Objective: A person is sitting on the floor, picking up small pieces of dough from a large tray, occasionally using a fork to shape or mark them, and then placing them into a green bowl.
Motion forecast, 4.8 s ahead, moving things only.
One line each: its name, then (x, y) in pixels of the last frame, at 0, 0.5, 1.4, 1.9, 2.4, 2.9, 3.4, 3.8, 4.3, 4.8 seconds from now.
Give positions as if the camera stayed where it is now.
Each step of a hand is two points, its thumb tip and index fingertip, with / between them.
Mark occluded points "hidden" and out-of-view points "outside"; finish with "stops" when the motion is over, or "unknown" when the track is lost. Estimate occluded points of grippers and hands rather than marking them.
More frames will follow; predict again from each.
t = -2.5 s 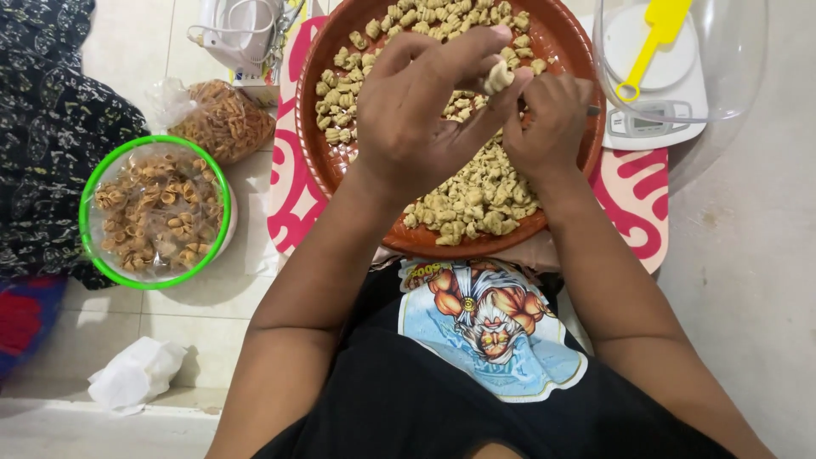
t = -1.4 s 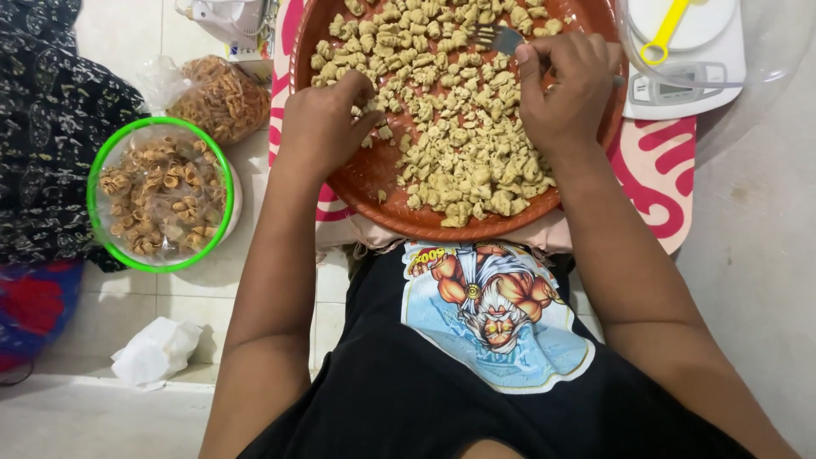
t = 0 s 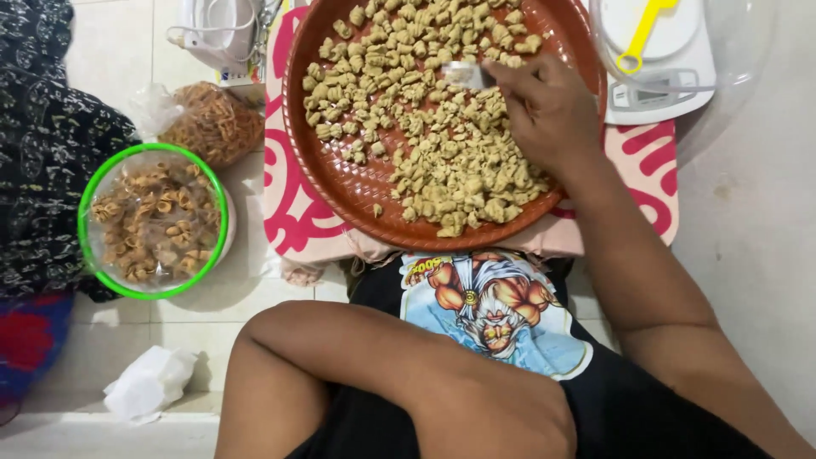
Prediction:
metal fork: (491, 77) (564, 106) (572, 131) (525, 114) (538, 84) (471, 92) (454, 151) (482, 139) (475, 86) (470, 158)
small dough piece: hidden hidden hidden (481, 121) (455, 93) (456, 98) (445, 110) (458, 110) (358, 70) (349, 76)
left hand: outside (504, 230)/(490, 230) (481, 187)/(465, 189) (488, 135)/(473, 118) (447, 94)/(456, 94) (457, 105)/(460, 107) (443, 111)/(446, 124) (461, 123)/(461, 107) (351, 76)/(357, 64) (341, 84)/(344, 72)
right hand: (514, 92)/(486, 68) (595, 108)/(571, 98) (606, 134)/(581, 125) (562, 128)/(534, 110) (514, 113)/(512, 74) (466, 93)/(463, 87) (458, 114)/(458, 110) (471, 101)/(472, 120) (502, 113)/(479, 85) (489, 159)/(470, 155)

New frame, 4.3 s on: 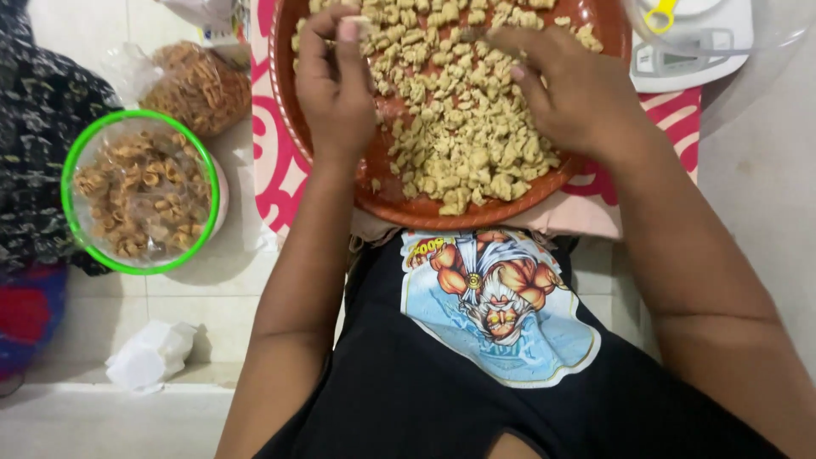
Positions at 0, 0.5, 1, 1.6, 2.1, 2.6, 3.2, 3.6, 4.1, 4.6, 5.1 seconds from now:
metal fork: (495, 38) (486, 123) (524, 95) (496, 118) (476, 68) (452, 71) (438, 83) (487, 132) (512, 92) (552, 49) (512, 88)
small dough piece: (358, 24) (349, 31) (346, 39) (324, 41) (335, 45) (334, 45) (341, 42) hidden hidden hidden hidden
left hand: (350, 32)/(357, 16) (340, 41)/(343, 26) (334, 52)/(337, 33) (314, 53)/(314, 34) (325, 54)/(327, 37) (324, 54)/(326, 37) (330, 53)/(331, 36) (444, 113)/(440, 107) (466, 145)/(465, 132) (471, 128)/(462, 131) (477, 132)/(474, 129)
right hand: (524, 71)/(499, 37) (508, 125)/(486, 119) (552, 106)/(537, 87) (525, 125)/(501, 116) (502, 66)/(479, 64) (482, 75)/(453, 62) (431, 103)/(441, 98) (502, 138)/(488, 124) (545, 107)/(515, 92) (576, 71)/(574, 34) (525, 96)/(504, 68)

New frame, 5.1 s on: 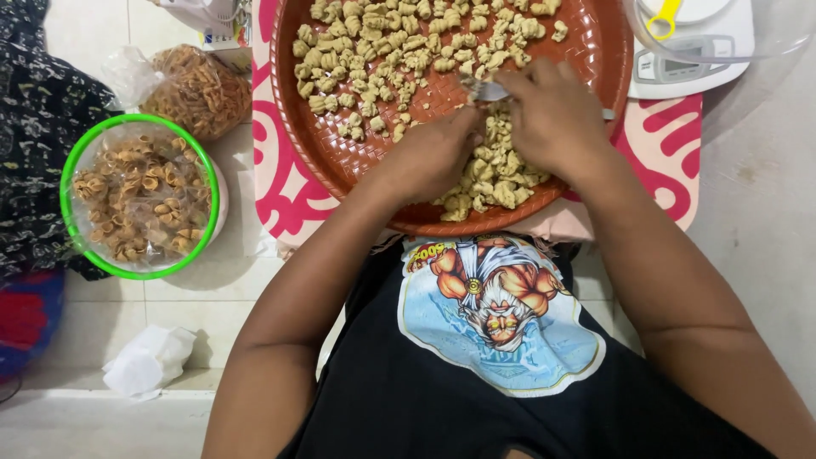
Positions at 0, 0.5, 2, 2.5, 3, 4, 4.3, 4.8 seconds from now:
metal fork: (507, 93) (490, 114) hidden hidden hidden hidden hidden hidden
pile of shaped dough pieces: (402, 46) (402, 46) (414, 37) (393, 40) (372, 59) (389, 44) (393, 50) (414, 40)
left hand: (473, 138)/(470, 134) (461, 153)/(459, 152) (506, 133)/(495, 134) (505, 152)/(501, 147) (499, 158)/(498, 147) (502, 170)/(502, 158) (501, 175)/(511, 156) (503, 175)/(503, 166)
right hand: (521, 101)/(500, 73) (501, 118)/(475, 94) (505, 61)/outside (447, 52)/outside (412, 141)/(355, 47) (338, 104)/(315, 84) (385, 145)/(340, 113) (341, 115)/(311, 104)

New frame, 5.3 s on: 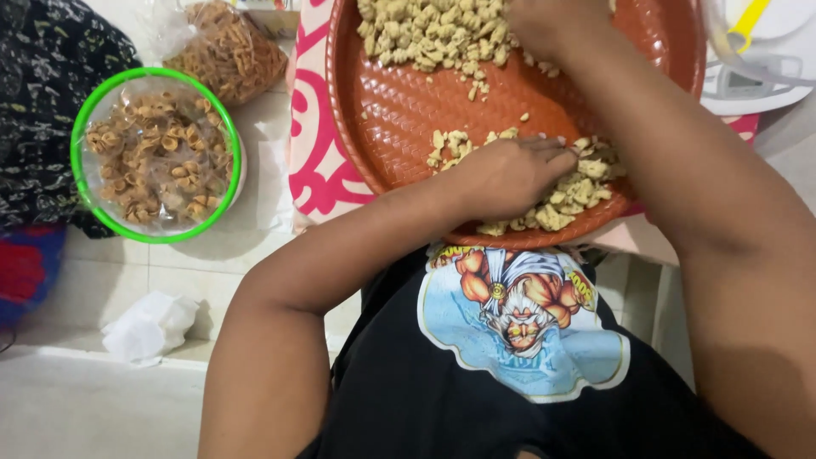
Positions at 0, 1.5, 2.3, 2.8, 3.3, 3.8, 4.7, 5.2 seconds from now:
small dough piece: hidden (555, 47) (541, 54) (541, 57) (541, 83) (538, 72) (532, 53) (534, 90)
left hand: (561, 178)/(561, 164) (540, 46)/(540, 39) (525, 46)/(532, 64) (540, 54)/(546, 85) (542, 53)/(537, 96) (540, 65)/(538, 67) (527, 67)/(512, 80) (528, 95)/(512, 100)

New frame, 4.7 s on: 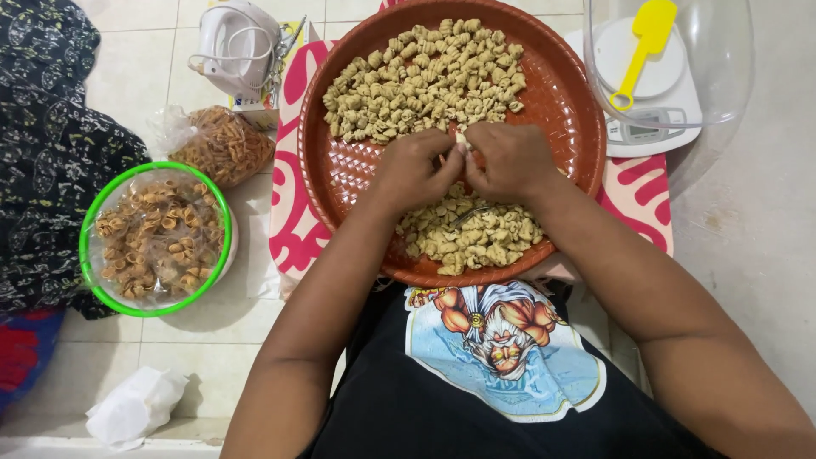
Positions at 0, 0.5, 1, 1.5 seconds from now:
small dough piece: (462, 140) (468, 165) (464, 131) (466, 146)
left hand: (457, 149)/(450, 159) (462, 168)/(452, 173) (459, 151)/(451, 153) (467, 159)/(454, 156)
right hand: (465, 152)/(480, 150) (473, 164)/(482, 171) (470, 141)/(478, 140) (470, 147)/(479, 158)

